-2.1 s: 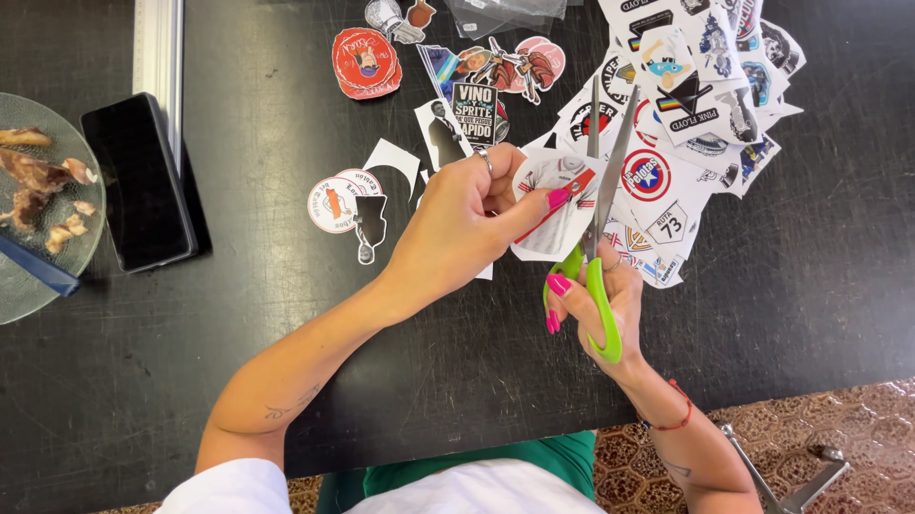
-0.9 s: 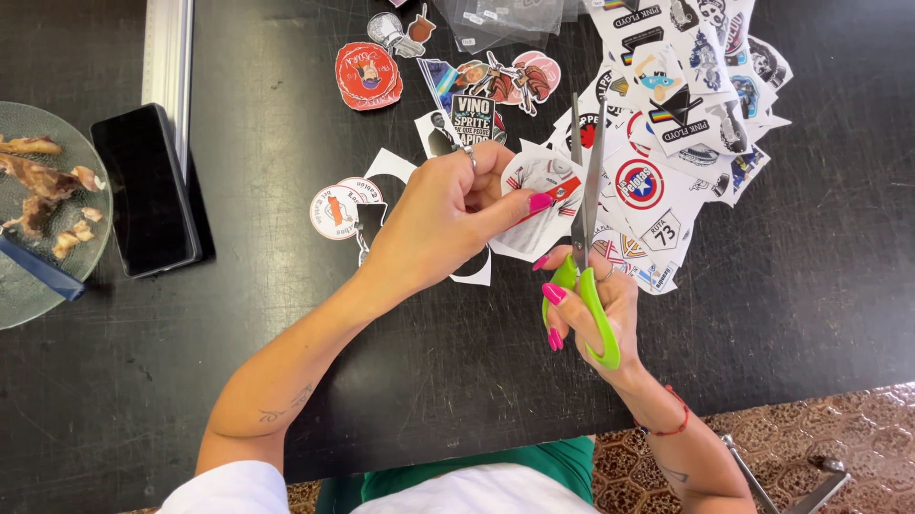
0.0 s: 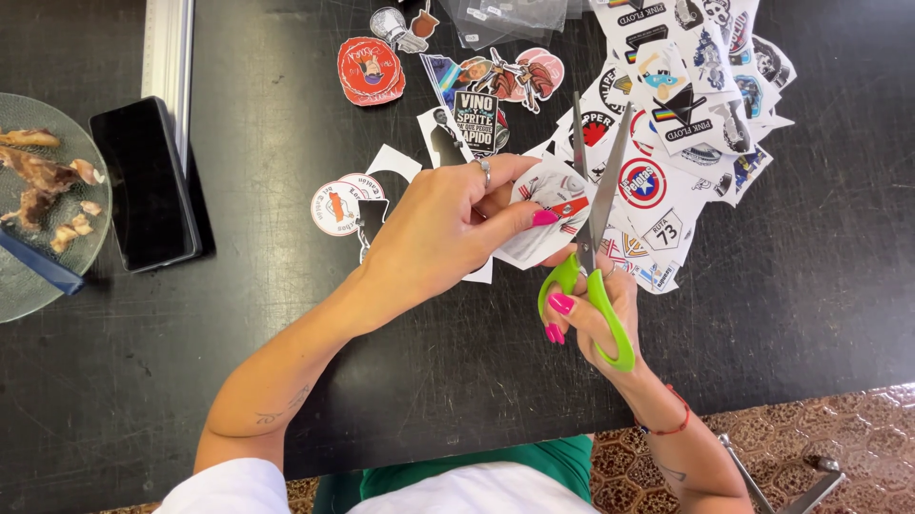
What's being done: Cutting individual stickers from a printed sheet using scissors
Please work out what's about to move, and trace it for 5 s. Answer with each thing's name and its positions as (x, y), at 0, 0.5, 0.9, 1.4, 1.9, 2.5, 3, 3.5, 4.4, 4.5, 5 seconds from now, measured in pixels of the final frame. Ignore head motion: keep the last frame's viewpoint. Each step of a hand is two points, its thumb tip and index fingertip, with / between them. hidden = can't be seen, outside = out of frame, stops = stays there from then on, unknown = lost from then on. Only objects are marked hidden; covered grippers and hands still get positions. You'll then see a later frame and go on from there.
white and red soccer jersey sticker: (543, 213) (536, 208) (526, 202) (520, 202) (533, 216) (542, 219) (537, 217) (519, 204) (510, 201) (513, 200) (561, 168)
left hand: (534, 214)/(547, 181) (522, 198)/(540, 166) (514, 188)/(534, 154) (511, 185)/(532, 151) (523, 200)/(545, 169) (545, 216)/(529, 201) (540, 212)/(530, 193) (515, 183)/(529, 158) (501, 179)/(520, 154) (504, 178)/(521, 150) (573, 194)/(563, 204)
right hand: (558, 302)/(542, 266) (551, 298)/(543, 272) (545, 298)/(540, 277) (540, 298)/(536, 276) (548, 304)/(541, 274) (552, 296)/(549, 273) (551, 296)/(545, 276) (547, 300)/(538, 280) (542, 301)/(535, 279) (545, 300)/(536, 277) (567, 279)/(558, 254)

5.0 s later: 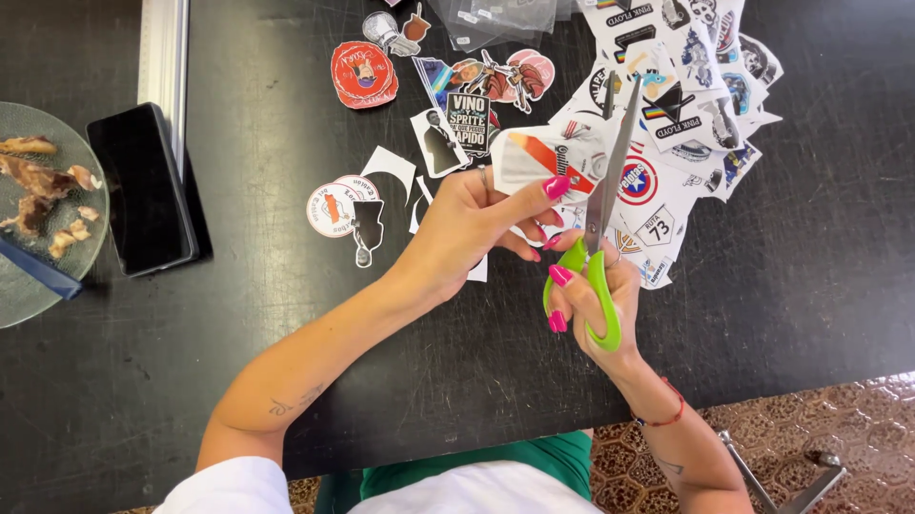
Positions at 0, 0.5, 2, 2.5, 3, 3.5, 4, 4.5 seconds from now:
white and red soccer jersey sticker: (550, 164) (565, 186) (554, 173) (566, 180) (562, 178) (558, 172) (553, 164) (545, 151)
left hand: (562, 189)/(553, 199) (574, 214)/(564, 225) (552, 200)/(544, 205) (565, 217)/(560, 215) (563, 216)/(557, 209) (563, 206)/(557, 200) (553, 194)/(543, 195) (530, 177)/(522, 186)
right hand: (560, 274)/(551, 249) (571, 279)/(562, 247) (566, 298)/(546, 262) (570, 287)/(558, 256) (568, 284)/(556, 257) (567, 283)/(553, 260) (566, 287)/(550, 262) (558, 290)/(544, 267)

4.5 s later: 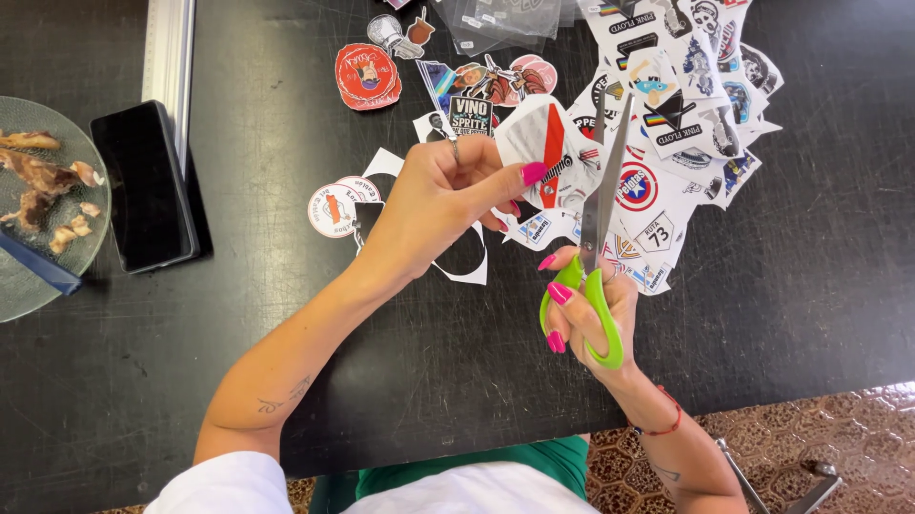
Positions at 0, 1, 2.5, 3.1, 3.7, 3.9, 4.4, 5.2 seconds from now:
green-handled scissors: (592, 251) (580, 253) (595, 244) (597, 245) (588, 253) (585, 254) (574, 258) (561, 262)
white and red soccer jersey sticker: (548, 154) (537, 145) (566, 177) (570, 166) (566, 158) (563, 156) (557, 158) (546, 161)
left hand: (532, 179)/(524, 188) (520, 161)/(514, 169) (558, 225)/(550, 247) (550, 216)/(538, 232) (534, 192)/(527, 209) (530, 186)/(526, 200) (522, 175)/(518, 186) (508, 170)/(508, 177)
right hand: (558, 292)/(544, 269) (547, 292)/(536, 273) (561, 282)/(554, 254) (562, 289)/(552, 259) (554, 297)/(543, 270) (554, 298)/(542, 273) (545, 303)/(536, 280) (539, 307)/(530, 287)

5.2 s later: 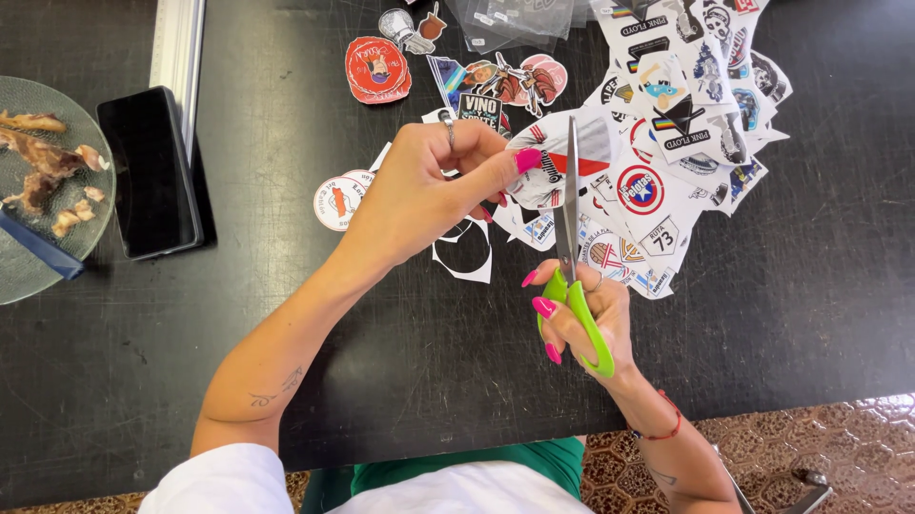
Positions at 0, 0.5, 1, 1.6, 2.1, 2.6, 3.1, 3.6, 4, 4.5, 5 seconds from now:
green-handled scissors: (568, 261) (567, 257) (569, 261) (569, 263) (595, 264) (597, 267) (594, 264) (592, 261) stops
white and red soccer jersey sticker: (559, 158) (562, 188) (562, 194) (562, 197) (580, 199) stops
left hand: (521, 166)/(520, 173) (525, 195)/(523, 207) (528, 200)/(523, 210) (525, 202)/(522, 209) (567, 221)/(553, 222) (551, 204)/(545, 214) stops
right hand: (544, 305)/(535, 285) (541, 313)/(523, 267) (547, 320)/(530, 277) (547, 324)/(532, 284) (565, 316)/(547, 277) (564, 313)/(548, 278) (564, 301)/(550, 275) (558, 295)/(546, 276) stops

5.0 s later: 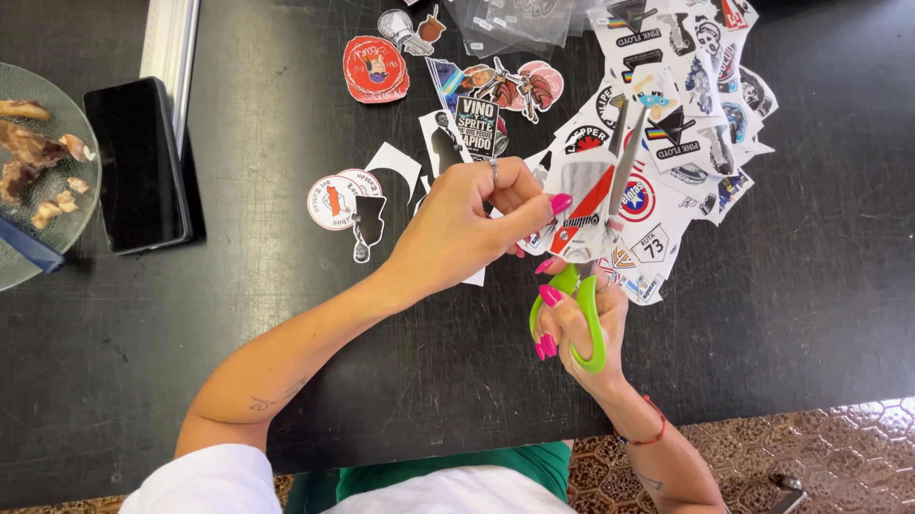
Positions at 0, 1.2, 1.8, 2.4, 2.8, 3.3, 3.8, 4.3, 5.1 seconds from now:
green-handled scissors: (586, 260) (594, 261) (577, 263) (565, 265) (559, 266) (557, 266) (578, 260) (591, 259) (586, 262)
white and red soccer jersey sticker: (580, 206) (567, 213) (538, 193) (518, 189) (509, 188) (507, 186) (542, 169) (560, 198) (549, 195)
left hand: (552, 210)/(542, 222) (544, 200)/(541, 212) (521, 175)/(519, 187) (514, 162)/(513, 175) (509, 158)/(509, 171) (505, 158)/(504, 171) (548, 175)/(559, 197) (571, 209)/(538, 247) (559, 209)/(547, 228)
right hand: (551, 295)/(545, 280) (562, 301)/(548, 276) (545, 307)/(535, 282) (538, 308)/(526, 286) (534, 308)/(524, 291) (531, 308)/(523, 292) (543, 289)/(536, 279) (549, 291)/(548, 265) (549, 292)/(543, 277)

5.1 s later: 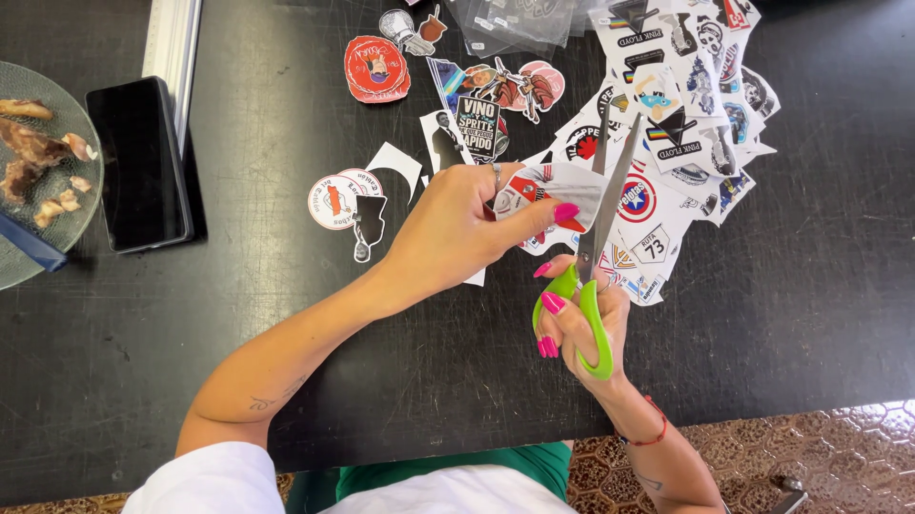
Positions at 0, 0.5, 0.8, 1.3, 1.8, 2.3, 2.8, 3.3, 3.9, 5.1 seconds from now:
green-handled scissors: (586, 263) (579, 265) (574, 267) (587, 259) (575, 270) (575, 268) (575, 270) (569, 273) (566, 272) (559, 269)
white and red soccer jersey sticker: (549, 196) (540, 194) (528, 195) (555, 178) (559, 147) (560, 173) (560, 178) (554, 180) (553, 178) (534, 180)
left hand: (559, 209)/(547, 228) (547, 209)/(516, 237) (540, 209)/(508, 233) (556, 179)/(549, 205) (550, 182)/(545, 185) (553, 207)/(560, 200) (553, 213)/(560, 206) (539, 213)/(551, 207) (528, 212)/(532, 211) (524, 158)/(501, 192)
right hand: (548, 293)/(543, 277) (547, 298)/(538, 283) (540, 299)/(534, 288) (549, 288)/(542, 277) (541, 311)/(533, 287) (542, 313)/(528, 274) (543, 315)/(530, 279) (539, 316)/(528, 287) (534, 311)/(525, 286) (524, 302)/(517, 289)

